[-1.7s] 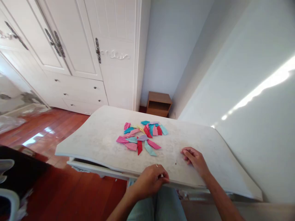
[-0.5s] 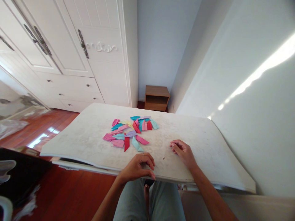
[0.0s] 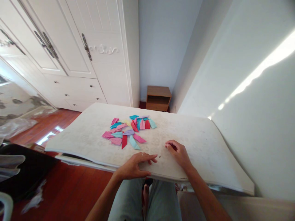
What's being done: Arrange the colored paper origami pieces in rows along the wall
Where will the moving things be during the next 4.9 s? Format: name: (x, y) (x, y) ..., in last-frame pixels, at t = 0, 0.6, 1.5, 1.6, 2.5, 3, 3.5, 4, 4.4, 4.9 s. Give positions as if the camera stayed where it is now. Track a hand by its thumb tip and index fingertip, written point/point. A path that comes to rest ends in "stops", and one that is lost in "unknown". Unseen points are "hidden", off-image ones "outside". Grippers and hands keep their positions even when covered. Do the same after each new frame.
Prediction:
mint green origami piece: (153, 123) (153, 123) (153, 123) (153, 123) (154, 127) (154, 129) (158, 126) (154, 130) stops
lavender origami piece: (129, 132) (129, 132) (129, 132) (129, 132) (116, 131) (116, 134) (113, 134) stops
red origami piece: (147, 125) (147, 125) (147, 125) (147, 125) (143, 129) stops
mint green origami piece: (118, 134) (118, 134) hidden hidden hidden hidden (103, 137) (101, 137) stops
red origami piece: (134, 126) (134, 126) (134, 126) (132, 125) (118, 126) stops
magenta origami piece: (107, 135) (107, 135) (107, 135) (106, 135) (87, 135) (90, 134) stops
light pink origami piece: (116, 141) (116, 141) (116, 141) (116, 141) (116, 141) (115, 150) (109, 149) stops
left hand: (151, 177)/(157, 157) (151, 168)/(150, 166) (119, 135)/(122, 132) (118, 133)/(120, 128) (110, 129)/(107, 122) (117, 141)/(114, 131) (105, 139)/(106, 133) (122, 127)/(123, 121) (129, 119)/(132, 114) (134, 121)/(134, 114)
right hand: (167, 145)/(165, 145) (165, 148)/(163, 147) (143, 135)/(142, 131) (137, 133)/(136, 130) (143, 130)/(141, 124) (153, 132)/(152, 127) (157, 129)/(161, 123) (157, 131)/(160, 123) stops

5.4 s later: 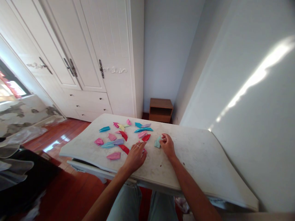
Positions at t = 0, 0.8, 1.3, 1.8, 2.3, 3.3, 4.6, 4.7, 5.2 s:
mint green origami piece: (158, 142) (162, 141) (157, 147) (153, 145) (154, 143) (155, 143) (156, 143) (158, 142) (170, 139)
left hand: (145, 152)/(147, 144) (157, 152)/(158, 152) (158, 152)/(154, 147) (153, 149)/(150, 147) (152, 149)/(151, 150) (154, 149)/(153, 150) (151, 150)/(152, 151) (151, 151)/(153, 152) (153, 153)/(154, 154)
right hand: (161, 140)/(162, 134) (165, 139)/(167, 135) (160, 146)/(161, 142) (157, 149)/(157, 143) (155, 150)/(154, 152) (156, 149)/(156, 152) (158, 147)/(158, 154) (160, 146)/(159, 152) (172, 146)/(171, 147)

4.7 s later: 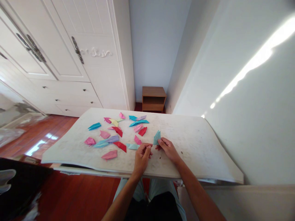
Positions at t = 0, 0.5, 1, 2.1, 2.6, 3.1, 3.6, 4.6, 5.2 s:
mint green origami piece: (157, 138) (170, 132) (200, 122) (203, 120) stops
left hand: (150, 146)/(151, 146) (152, 148)/(153, 148) (155, 149)/(156, 149) (156, 150)/(157, 150) (155, 150)/(157, 151) (154, 151)/(157, 152) (152, 163)/(154, 161) (106, 143)/(108, 139) (106, 141)/(108, 141)
right hand: (158, 140)/(157, 146) (170, 139)/(169, 139) (202, 124)/(201, 127) (204, 124)/(205, 122) (203, 126)/(202, 123) (173, 135)/(171, 134) (171, 138)/(169, 137) (171, 141)/(170, 138) (171, 141)/(170, 139)

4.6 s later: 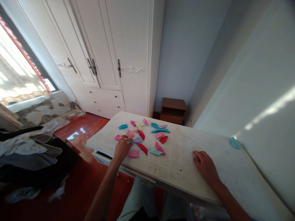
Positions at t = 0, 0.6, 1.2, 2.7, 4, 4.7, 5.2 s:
lavender origami piece: (137, 140) (138, 140) (135, 134) (171, 148) (202, 149) (209, 137) (220, 138)
left hand: (132, 142)/(133, 139) (133, 139)/(134, 140) (131, 134)/(130, 134) (167, 145)/(164, 137) (202, 152)/(199, 152) (210, 139)/(205, 138) (219, 139)/(217, 139)
right hand: (194, 155)/(192, 152) (194, 155)/(192, 153) (194, 155)/(193, 153) (196, 154)/(193, 155) (204, 154)/(201, 159) (198, 155)/(195, 158) (197, 157)/(196, 160)

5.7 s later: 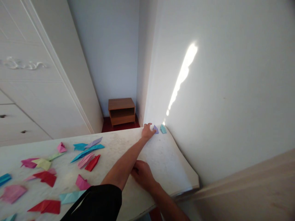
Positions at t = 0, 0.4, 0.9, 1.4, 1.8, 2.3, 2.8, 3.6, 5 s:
red origami piece: (93, 163) (93, 163) (93, 163) (93, 163) (93, 163) (93, 163) (93, 163) (90, 169) (142, 146)
left hand: (155, 130)/(151, 124) (158, 132)/(158, 130) (159, 133)/(158, 129) (152, 129)/(152, 128) (134, 140)/(136, 142) (96, 213)/(101, 210) (101, 209)/(106, 204) (102, 206)/(108, 202) (103, 201)/(108, 200)
right hand: (133, 170)/(130, 174) (132, 172)/(133, 175) (132, 171)/(132, 175) (131, 170)/(132, 174) (129, 172)/(128, 175) (128, 172)/(129, 173) (128, 169)/(131, 168) (88, 173)/(95, 158) (141, 144)/(145, 142)

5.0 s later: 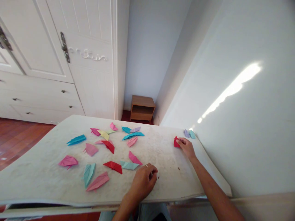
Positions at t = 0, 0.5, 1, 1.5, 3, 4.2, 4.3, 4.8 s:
red origami piece: (177, 142) (179, 134) (181, 132) stops
left hand: (154, 174)/(157, 175) (154, 172)/(155, 172) (155, 169)/(154, 170) (155, 168)/(154, 169) (153, 166)/(153, 167) (110, 164)/(112, 160) (110, 160)/(110, 154) (104, 169)/(105, 160)
right hand: (177, 140)/(177, 139) (181, 131)/(181, 131) (175, 139)/(176, 136) (176, 138)/(177, 134) (164, 142)/(161, 143) (165, 143)/(166, 146) stops

